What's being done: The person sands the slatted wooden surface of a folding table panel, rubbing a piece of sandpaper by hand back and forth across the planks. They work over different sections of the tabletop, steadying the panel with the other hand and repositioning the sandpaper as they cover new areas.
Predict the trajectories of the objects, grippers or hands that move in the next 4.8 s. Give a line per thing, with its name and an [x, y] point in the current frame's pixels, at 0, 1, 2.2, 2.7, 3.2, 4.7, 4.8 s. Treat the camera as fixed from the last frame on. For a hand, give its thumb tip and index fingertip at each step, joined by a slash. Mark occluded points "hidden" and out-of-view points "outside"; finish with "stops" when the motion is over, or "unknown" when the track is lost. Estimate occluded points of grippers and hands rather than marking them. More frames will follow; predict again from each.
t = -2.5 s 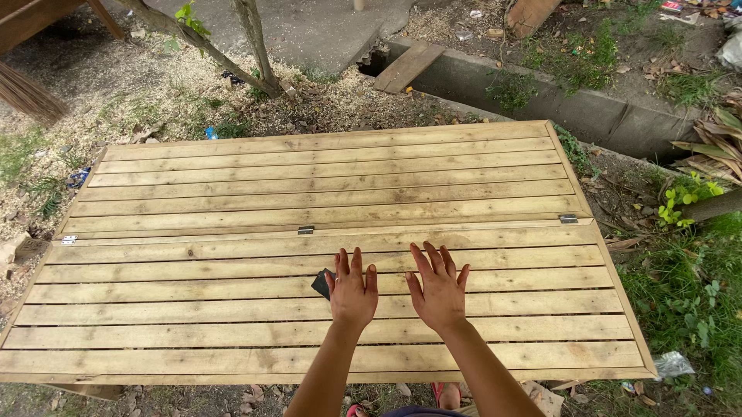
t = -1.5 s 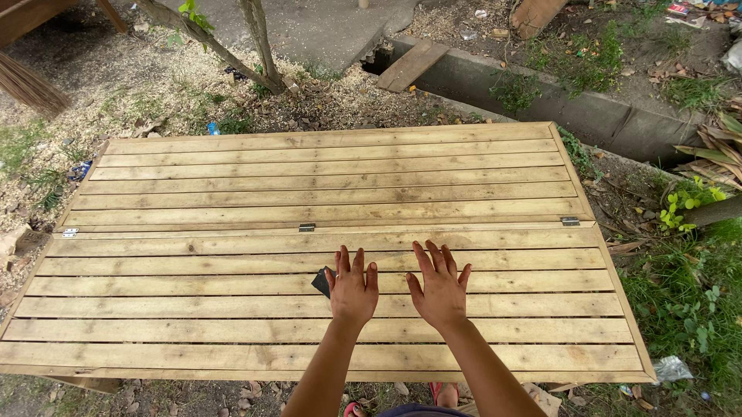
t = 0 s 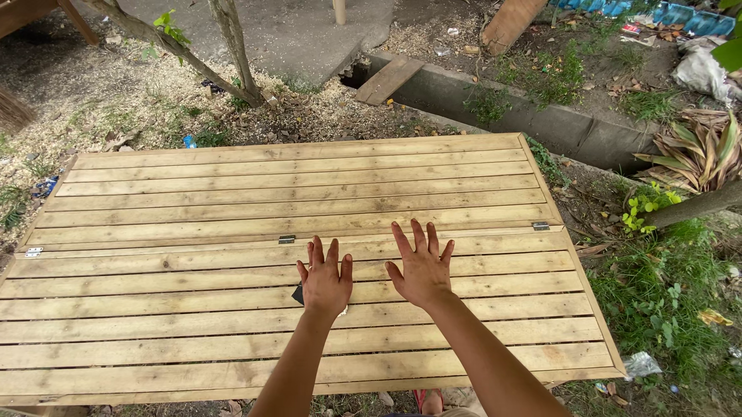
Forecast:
cream sandpaper with printed backing: [343, 310] [343, 310] [377, 282] [444, 294] [519, 391] [515, 387] [479, 392]
black sandpaper piece: [300, 294] [300, 294] [293, 277] [309, 272] hidden hidden hidden
left hand: [352, 252]/[334, 234] [304, 270]/[281, 247] [326, 281]/[303, 280] [422, 295]/[413, 313] [485, 335]/[483, 326] [500, 348]/[523, 338] [495, 343]/[517, 335]
right hand: [387, 266]/[395, 224] [377, 272]/[384, 228] [394, 289]/[394, 295] [406, 336]/[435, 297] [499, 387]/[518, 366] [489, 386]/[520, 389] [458, 392]/[487, 384]

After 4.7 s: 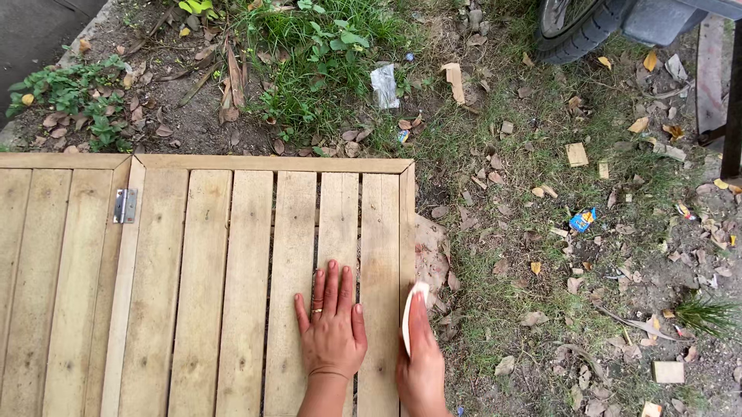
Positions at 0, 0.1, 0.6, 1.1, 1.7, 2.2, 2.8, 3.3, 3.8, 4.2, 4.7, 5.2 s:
cream sandpaper with printed backing: [413, 313] [418, 375] [418, 322] [423, 335] [402, 392] [394, 319] [390, 324] [368, 196] [346, 185] [381, 358] [382, 359] [356, 217]
left hand: [356, 306]/[345, 268] [349, 308]/[340, 270] [345, 306]/[331, 269] [348, 313]/[334, 272] [289, 329]/[268, 294] [286, 337]/[266, 302] [290, 334]/[270, 299] stops
right hand: [406, 326]/[414, 290] [411, 374]/[405, 339] [405, 341]/[397, 289] [417, 338]/[405, 291] [385, 374]/[381, 344] [389, 337]/[373, 290] [392, 340]/[367, 289] [360, 214]/[350, 165] [348, 206]/[331, 156] [356, 372]/[350, 331] [377, 375]/[357, 321] [349, 234]/[345, 192]

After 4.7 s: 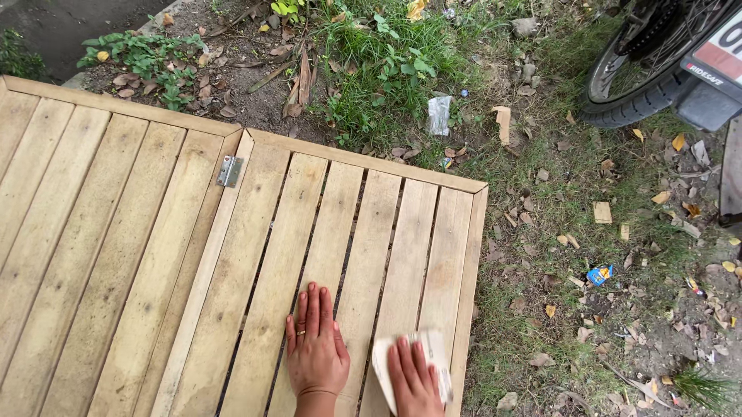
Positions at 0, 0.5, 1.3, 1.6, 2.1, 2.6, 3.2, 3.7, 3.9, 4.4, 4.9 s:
cream sandpaper with printed backing: [410, 365] [423, 224] [426, 385] [434, 188] [454, 274] [444, 352] [457, 196] [443, 205] [561, 261] [466, 209] [410, 206]
left hand: [334, 322]/[322, 286] [334, 323]/[323, 287] [334, 323]/[323, 288] [331, 328]/[320, 294] [336, 328]/[324, 294] [338, 325]/[328, 291] [321, 342]/[311, 308] [360, 247]/[343, 216] [365, 253]/[347, 221] [365, 259]/[347, 228] [369, 259]/[349, 227]
right hand: [399, 381]/[392, 324] [405, 240]/[410, 200] [409, 375]/[409, 346] [414, 205]/[419, 171] [431, 293]/[437, 253] [425, 362]/[423, 321] [445, 227]/[437, 187] [438, 233]/[419, 192] [541, 251]/[538, 237] [458, 236]/[444, 194] [399, 229]/[395, 186]

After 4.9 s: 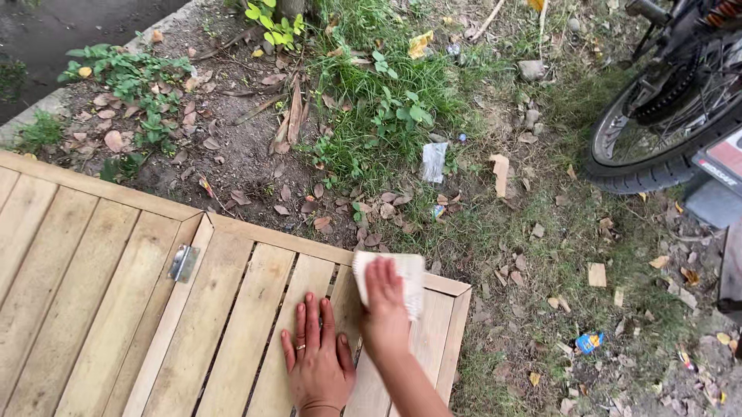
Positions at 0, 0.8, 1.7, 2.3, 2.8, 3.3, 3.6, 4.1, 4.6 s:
cream sandpaper with printed backing: [390, 281] [436, 267] [430, 272] [422, 258] [344, 231] [388, 244] [292, 213] [389, 245] [355, 244]
left hand: [341, 337]/[323, 301] [341, 332]/[324, 297] [345, 336]/[326, 301] [340, 325]/[291, 327] [342, 311]/[303, 313] [342, 312]/[303, 313] [345, 312]/[304, 315] [341, 318]/[302, 326] [337, 321]/[299, 326]
right hand: [376, 304]/[374, 259] [437, 275]/[444, 280] [416, 291]/[406, 241] [410, 274]/[401, 232] [323, 233]/[308, 212] [361, 239]/[346, 216] [259, 217]/[246, 193] [359, 246]/[346, 218] [300, 215]/[297, 198]

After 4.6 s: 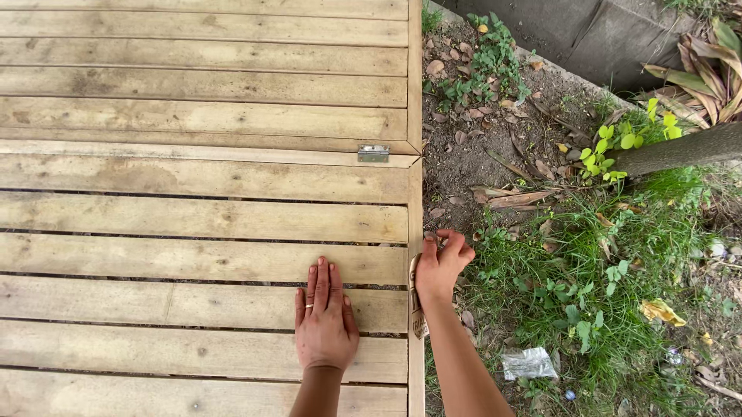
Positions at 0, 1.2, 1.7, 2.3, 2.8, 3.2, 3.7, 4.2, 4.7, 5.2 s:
cream sandpaper with printed backing: [417, 297] [426, 297] [430, 268] [431, 298] [429, 274] [430, 391] outside [429, 274] [428, 216] [424, 231]
left hand: [343, 299]/[331, 263] [345, 305]/[331, 267] [343, 302]/[331, 265] [344, 296]/[331, 261] [343, 299]/[331, 262] [345, 299]/[332, 262] [347, 301]/[334, 264] [347, 306]/[333, 268] [365, 229]/[363, 196] [362, 231]/[360, 199]
right hand: [432, 234]/[447, 226] [407, 274]/[440, 264] [418, 241]/[434, 230] [421, 272]/[433, 253] [413, 241]/[428, 222] [422, 362]/[436, 334] [422, 392]/[436, 360] [424, 239]/[435, 225] [420, 194]/[433, 179] [419, 207]/[439, 189]

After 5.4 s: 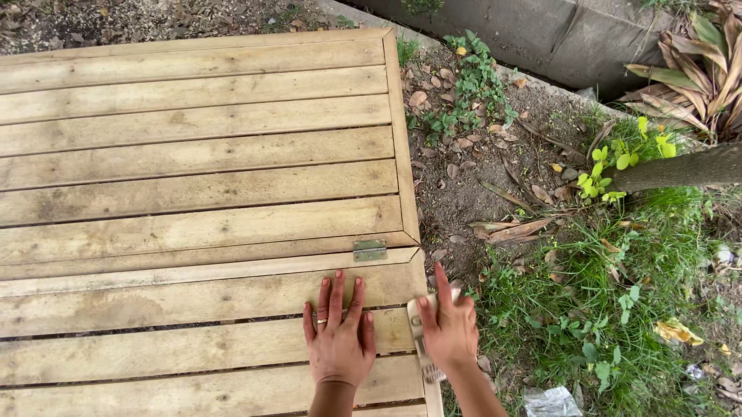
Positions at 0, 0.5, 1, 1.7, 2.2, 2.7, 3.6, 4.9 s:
cream sandpaper with printed backing: [436, 330] [426, 298] [424, 271] [429, 310] [437, 300] [446, 289] [261, 300] [169, 307]
left hand: [366, 314]/[361, 278] [364, 314]/[359, 279] [365, 315]/[359, 279] [367, 316]/[362, 279] [361, 315]/[357, 276] [261, 361]/[236, 328] [263, 365]/[226, 335] [96, 347]/[80, 317]
right hand: [420, 282]/[436, 252] [420, 269]/[433, 244] [422, 251]/[438, 227] [417, 267]/[429, 239] [478, 334]/[488, 320] [417, 286]/[430, 265] [243, 334]/[239, 304] [156, 321]/[156, 282]

